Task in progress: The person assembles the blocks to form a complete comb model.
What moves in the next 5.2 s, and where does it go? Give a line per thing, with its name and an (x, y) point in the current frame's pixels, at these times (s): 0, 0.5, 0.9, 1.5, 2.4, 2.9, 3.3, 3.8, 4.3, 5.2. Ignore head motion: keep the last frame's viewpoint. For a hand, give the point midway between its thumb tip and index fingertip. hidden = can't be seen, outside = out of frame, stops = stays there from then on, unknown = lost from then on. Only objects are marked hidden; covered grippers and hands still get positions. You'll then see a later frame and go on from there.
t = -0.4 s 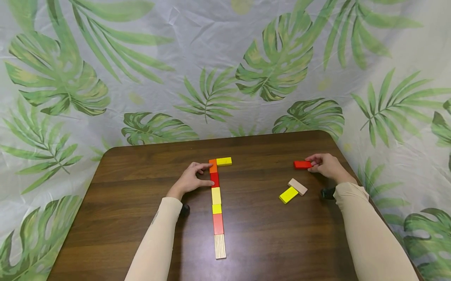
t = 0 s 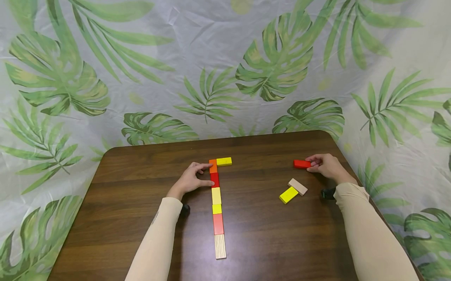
red wooden block: (302, 164) (299, 162) (290, 158) (273, 157) (245, 165) (234, 169) (229, 171) stops
right hand: (310, 165) (306, 162) (299, 159) (282, 158) (253, 165) (242, 169) (238, 170) stops

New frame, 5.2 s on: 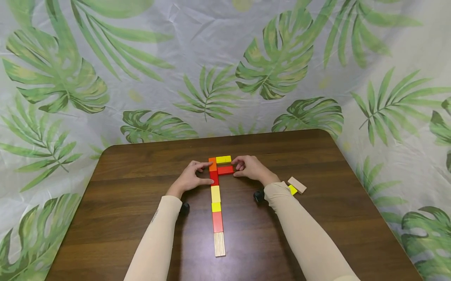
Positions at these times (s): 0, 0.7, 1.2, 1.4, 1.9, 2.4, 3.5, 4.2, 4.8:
natural wood block: (297, 185) (297, 185) (297, 185) (297, 185) (297, 185) (297, 185) (296, 182) (295, 180) (291, 174)
right hand: (237, 169) (254, 171) (270, 173) (277, 177) (291, 180) (302, 184) (305, 183) (306, 182) (301, 176)

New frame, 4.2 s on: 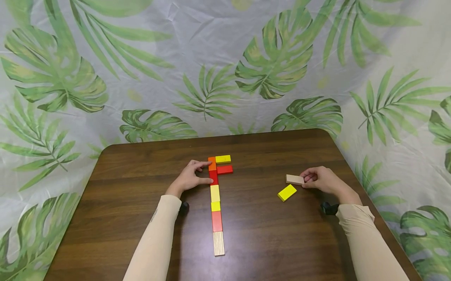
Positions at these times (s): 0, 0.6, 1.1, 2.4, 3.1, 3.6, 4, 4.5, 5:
natural wood block: (295, 180) (291, 173) (278, 170) (242, 175) (231, 181) (228, 183) stops
right hand: (305, 182) (300, 175) (288, 171) (253, 176) (242, 181) (239, 183) stops

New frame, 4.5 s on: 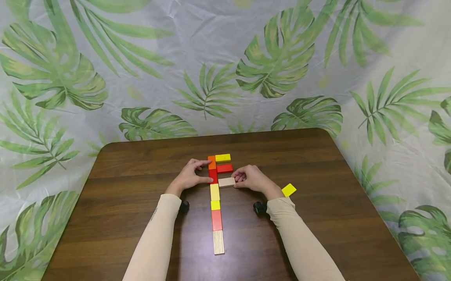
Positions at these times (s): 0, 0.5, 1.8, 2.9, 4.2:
right hand: (237, 182) (237, 182) (252, 181) (254, 181) (291, 190)

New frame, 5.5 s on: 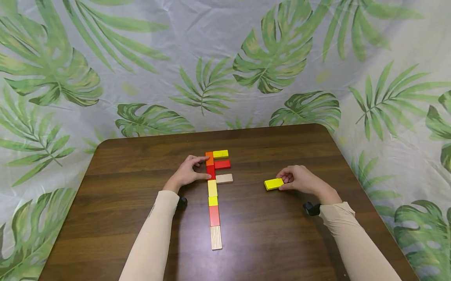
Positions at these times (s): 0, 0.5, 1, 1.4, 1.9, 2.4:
yellow wooden block: (274, 184) (261, 184) (247, 187) (237, 190) (231, 190) (227, 191)
right hand: (281, 183) (269, 184) (256, 187) (246, 189) (239, 191) (236, 192)

